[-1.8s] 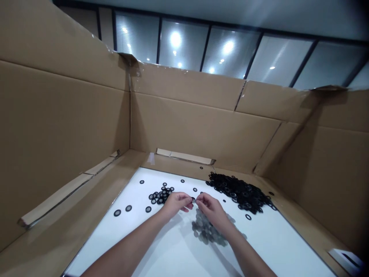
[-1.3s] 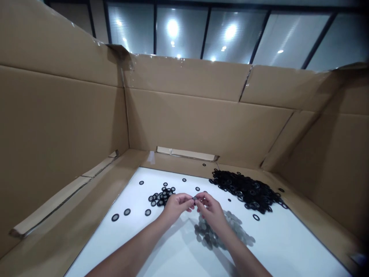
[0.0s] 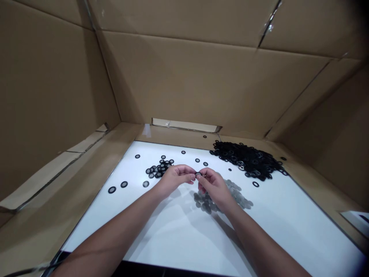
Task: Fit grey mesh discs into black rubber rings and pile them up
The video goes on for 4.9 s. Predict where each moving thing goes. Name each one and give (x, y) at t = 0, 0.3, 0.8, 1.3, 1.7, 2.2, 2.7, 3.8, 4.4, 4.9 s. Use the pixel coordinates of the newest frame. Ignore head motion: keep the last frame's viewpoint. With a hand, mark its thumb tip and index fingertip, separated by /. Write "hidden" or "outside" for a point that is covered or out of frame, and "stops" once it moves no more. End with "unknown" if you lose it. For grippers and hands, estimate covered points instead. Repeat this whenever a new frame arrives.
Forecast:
left hand: (197, 176)/(196, 175) (198, 175)/(195, 174) (197, 174)/(195, 174) (200, 180)/(197, 179) (200, 180)/(197, 180) (200, 184)/(196, 182) (200, 177)/(195, 178) (197, 175)/(198, 177) (201, 177)/(196, 180) (195, 180)/(193, 182)
right hand: (196, 174)/(199, 179) (196, 174)/(199, 178) (197, 173)/(200, 178) (199, 175)/(203, 182) (199, 176)/(202, 183) (197, 178)/(202, 186) (200, 173)/(200, 177) (202, 175)/(205, 182) (200, 174)/(201, 180) (199, 176)/(199, 183)

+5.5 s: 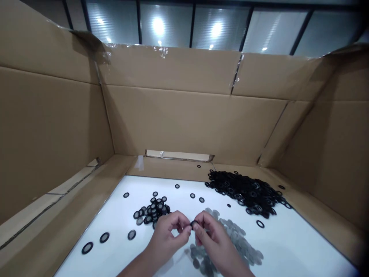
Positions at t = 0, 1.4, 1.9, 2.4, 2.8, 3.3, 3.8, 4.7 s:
black rubber ring: (194, 225) (189, 174) (183, 179) (183, 169) (184, 172) stops
grey mesh disc: (195, 225) (188, 175) (186, 173) (183, 170) (184, 173) stops
left hand: (189, 227)/(187, 231) (184, 175)/(180, 180) (179, 180)/(178, 182) (179, 171)/(177, 174) (177, 171)/(177, 175) (182, 177)/(178, 182) (179, 175)/(176, 180) (179, 171)/(177, 174)
right hand: (194, 222)/(196, 232) (185, 174)/(192, 183) (183, 181)/(186, 188) (181, 167)/(184, 176) (181, 170)/(185, 180) (182, 173)/(185, 183) (180, 171)/(185, 179) (182, 174)/(185, 181)

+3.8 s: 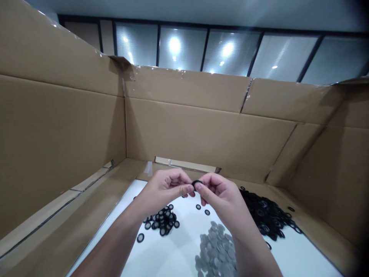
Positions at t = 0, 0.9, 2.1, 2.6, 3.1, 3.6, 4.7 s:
black rubber ring: (197, 185) (197, 184) (202, 184) (204, 177) (195, 185) (195, 190) (201, 193)
grey mesh disc: (197, 186) (197, 186) hidden hidden (195, 187) (195, 192) (201, 195)
left hand: (194, 186)/(191, 190) (195, 182)/(192, 185) (198, 186)/(196, 186) (201, 181)/(197, 180) (191, 190)/(190, 192) (190, 193)/(187, 197) (193, 195)/(189, 202)
right hand: (195, 183)/(198, 190) (197, 185)/(198, 192) (204, 185)/(204, 193) (203, 175)/(203, 178) (196, 185)/(193, 189) (194, 190)/(196, 199) (199, 191)/(202, 202)

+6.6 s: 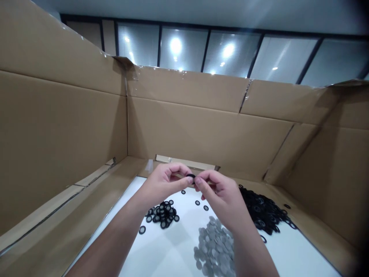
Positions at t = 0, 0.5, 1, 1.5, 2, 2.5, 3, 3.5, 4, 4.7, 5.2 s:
grey mesh disc: hidden hidden (194, 181) (194, 178) (197, 176) (195, 175) (191, 173) (195, 175) (194, 175) stops
left hand: (195, 179)/(191, 181) (197, 181)/(191, 185) (195, 182)/(195, 184) (197, 177)/(194, 181) (197, 177)/(193, 181) (197, 176)/(192, 180) (193, 170)/(190, 175) (192, 170)/(189, 183) (193, 171)/(188, 184) (194, 174)/(188, 179) (195, 175)/(191, 181)
right hand: (198, 179)/(196, 185) (199, 178)/(200, 190) (202, 175)/(201, 188) (201, 173)/(201, 187) (203, 171)/(202, 183) (202, 172)/(200, 184) (197, 171)/(198, 186) (201, 171)/(203, 188) (201, 172)/(201, 190) (193, 179)/(190, 169) (190, 181)/(190, 171)

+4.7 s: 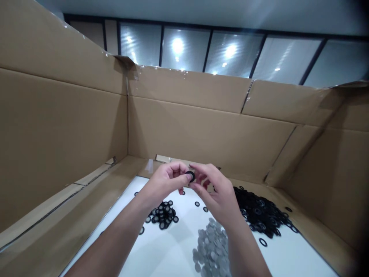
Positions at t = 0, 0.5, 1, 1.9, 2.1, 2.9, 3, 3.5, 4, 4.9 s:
black rubber ring: (190, 176) (191, 176) (192, 176) (171, 202) (171, 204) (171, 204) (171, 204) (171, 204) (171, 204) hidden
grey mesh disc: (190, 177) (191, 177) (192, 177) (171, 202) (171, 204) (171, 204) (171, 204) (171, 204) (171, 204) hidden
black rubber ring: hidden hidden hidden hidden hidden hidden (226, 207) (220, 209) (187, 218) (201, 173)
left hand: (194, 175)/(188, 180) (195, 176)/(191, 181) (195, 175)/(189, 181) (172, 202)/(168, 200) (169, 196)/(166, 194) (171, 194)/(168, 192) (170, 194)/(168, 192) (206, 234)/(208, 226) (189, 218)/(186, 223) (201, 176)/(196, 178)
right hand: (193, 180)/(190, 170) (189, 182)/(189, 172) (189, 180)/(191, 174) (221, 185)/(220, 184) (233, 207)/(231, 205) (223, 210)/(224, 205) (224, 210)/(225, 205) (219, 206)/(218, 204) (201, 254)/(196, 243) (204, 178)/(206, 177)

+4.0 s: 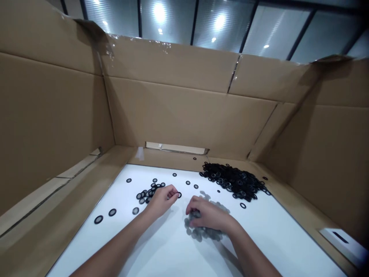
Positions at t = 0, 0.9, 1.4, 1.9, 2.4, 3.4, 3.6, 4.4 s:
black rubber ring: (179, 195) (188, 152) (184, 146) (185, 149) (186, 152) (185, 157) (186, 157) (190, 149)
grey mesh disc: hidden (191, 155) (185, 147) (185, 150) (187, 154) (186, 158) (187, 158) (190, 149)
left hand: (180, 194)/(178, 199) (188, 154)/(184, 157) (186, 150)/(185, 150) (182, 152)/(181, 154) (184, 155)/(183, 157) (185, 159)/(180, 159) (184, 158)/(182, 158) (186, 149)/(186, 150)
right hand: (192, 221)/(188, 214) (190, 156)/(193, 156) (186, 144)/(188, 143) (185, 145)/(184, 154) (185, 151)/(188, 159) (183, 157)/(189, 162) (184, 157)/(189, 162) (189, 145)/(191, 154)

